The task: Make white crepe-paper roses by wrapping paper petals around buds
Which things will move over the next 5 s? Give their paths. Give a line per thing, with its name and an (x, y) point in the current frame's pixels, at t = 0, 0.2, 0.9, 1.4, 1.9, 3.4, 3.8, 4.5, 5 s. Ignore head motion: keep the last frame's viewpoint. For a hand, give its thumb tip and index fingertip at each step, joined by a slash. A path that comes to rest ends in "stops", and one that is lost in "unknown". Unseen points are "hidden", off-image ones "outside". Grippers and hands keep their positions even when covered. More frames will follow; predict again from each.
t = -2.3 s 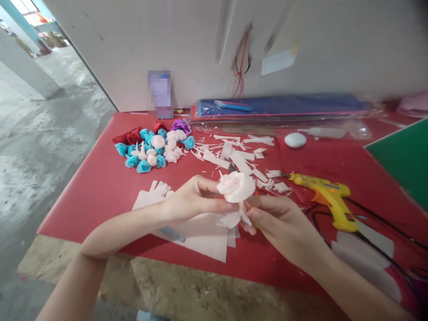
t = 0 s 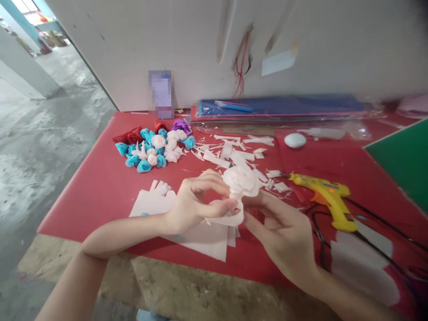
white crepe-paper rose: (241, 182) (246, 189) (250, 208) (257, 213) (255, 210) (249, 191) (251, 193) (244, 191) (240, 186)
left hand: (240, 203)/(235, 206) (240, 205)/(235, 210) (245, 220)/(238, 225) (245, 217)/(227, 227) (247, 218)/(237, 215) (241, 206)/(243, 208) (239, 209)/(245, 209) (238, 206)/(239, 204) (237, 200)/(238, 199)
right hand: (234, 208)/(236, 210) (235, 213)/(242, 213) (236, 217)/(246, 213) (238, 223)/(246, 213) (234, 225)/(242, 222) (240, 210)/(246, 211) (238, 212)/(241, 206) (243, 205)/(245, 214) (242, 201)/(243, 206)

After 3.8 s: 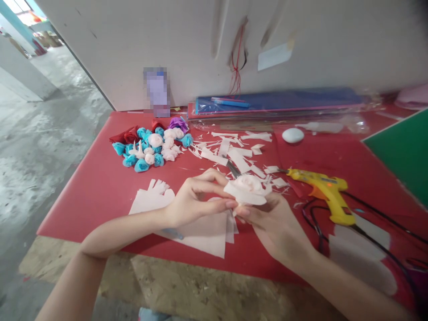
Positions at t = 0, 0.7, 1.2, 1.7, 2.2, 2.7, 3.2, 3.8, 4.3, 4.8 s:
white crepe-paper rose: (247, 189) (240, 188) (236, 183) (241, 185) (244, 194) (246, 186) (251, 179) (266, 203) (264, 194) (260, 190)
left hand: (235, 206)/(241, 206) (234, 203)/(235, 201) (233, 197)/(234, 196) (236, 200)/(242, 203) (232, 203)/(242, 204) (238, 201)/(244, 207) (233, 192)/(237, 196) (242, 209)/(240, 207) (242, 201)/(238, 200) (233, 192)/(234, 193)
right hand: (234, 209)/(237, 203) (239, 201)/(242, 210) (238, 197)/(239, 202) (237, 200)/(238, 205) (240, 202)/(238, 198) (236, 202)/(239, 199) (235, 200)/(234, 197) (270, 196)/(254, 196) (236, 204)/(242, 198) (233, 198)/(242, 189)

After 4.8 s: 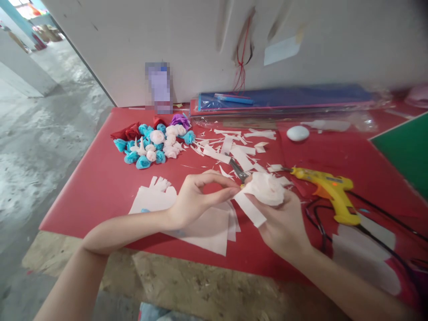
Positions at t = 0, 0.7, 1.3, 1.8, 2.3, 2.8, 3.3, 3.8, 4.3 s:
white crepe-paper rose: (265, 188) (266, 187) (265, 189) (265, 192) (270, 191) (273, 194) (273, 198) stops
left hand: (237, 190)/(239, 191) (240, 199)/(241, 195) (237, 192)/(237, 196) (239, 195)/(237, 197) (239, 196)/(241, 203) (240, 198)/(239, 204) (239, 198)/(244, 196) (239, 192)/(239, 194) (239, 193)/(236, 192)
right hand: (236, 196)/(247, 187) (238, 192)/(246, 188) (239, 192)/(245, 187) (239, 201)/(246, 195) (239, 195)/(245, 192) (238, 197)/(249, 192) (239, 198)/(251, 205) (237, 198)/(251, 204) (237, 197)/(250, 201)

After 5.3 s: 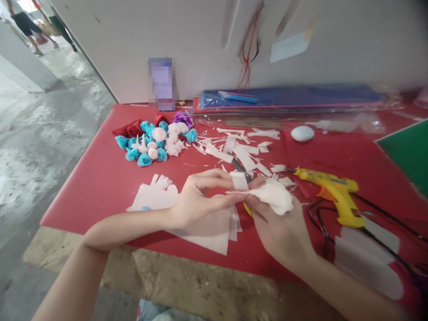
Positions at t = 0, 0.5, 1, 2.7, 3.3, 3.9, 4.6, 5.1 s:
white crepe-paper rose: (275, 196) (277, 193) (280, 195) (291, 210) (301, 217) (302, 212) (288, 199) (289, 199)
left hand: (243, 198)/(251, 193) (242, 197)/(248, 193) (248, 198)/(245, 195) (248, 213)/(243, 225) (250, 213)/(255, 218) (250, 213)/(253, 214) (248, 206)/(249, 208) (248, 209)/(253, 212)
right hand: (242, 194)/(246, 194) (242, 196)/(251, 190) (241, 192)/(250, 203) (247, 207)/(250, 210) (246, 203)/(254, 217) (253, 210)/(251, 211) (243, 206)/(251, 206) (242, 203)/(255, 209)

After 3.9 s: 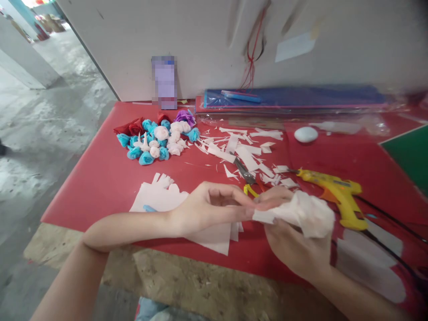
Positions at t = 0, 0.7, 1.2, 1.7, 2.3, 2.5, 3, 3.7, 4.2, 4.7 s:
white crepe-paper rose: (308, 214) (293, 201) (294, 200) (294, 204) (287, 192) (286, 191) (283, 190) (271, 187) (266, 186) (259, 182)
left hand: (254, 214)/(257, 215) (252, 207)/(253, 209) (252, 209)/(257, 212) (257, 219)/(258, 216) (255, 208)/(250, 201) (256, 209)/(248, 200) (253, 208)/(245, 194) (246, 192)/(243, 198) (258, 210)/(243, 199) (245, 196)/(242, 195)
right hand: (257, 211)/(255, 211) (246, 206)/(255, 207) (245, 204)/(258, 210) unknown

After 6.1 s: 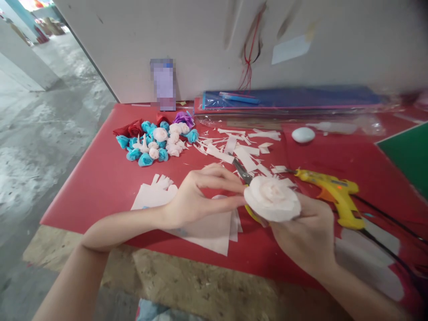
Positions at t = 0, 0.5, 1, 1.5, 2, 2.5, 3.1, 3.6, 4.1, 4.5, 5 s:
white crepe-paper rose: (272, 198) (269, 189) (270, 187) (266, 188) (280, 198) (281, 206) (267, 206) (273, 202) (268, 196) (255, 195) (241, 175)
left hand: (248, 204)/(257, 202) (252, 202)/(250, 202) (243, 200)/(248, 203) (245, 202)/(246, 202) (255, 206)/(249, 208) (251, 207)/(248, 207) (249, 208)/(243, 211) (248, 207)/(244, 215) (255, 213)/(255, 215) (254, 214)/(252, 213) (245, 201)/(249, 207)
right hand: (250, 200)/(262, 217) (243, 204)/(249, 200) stops

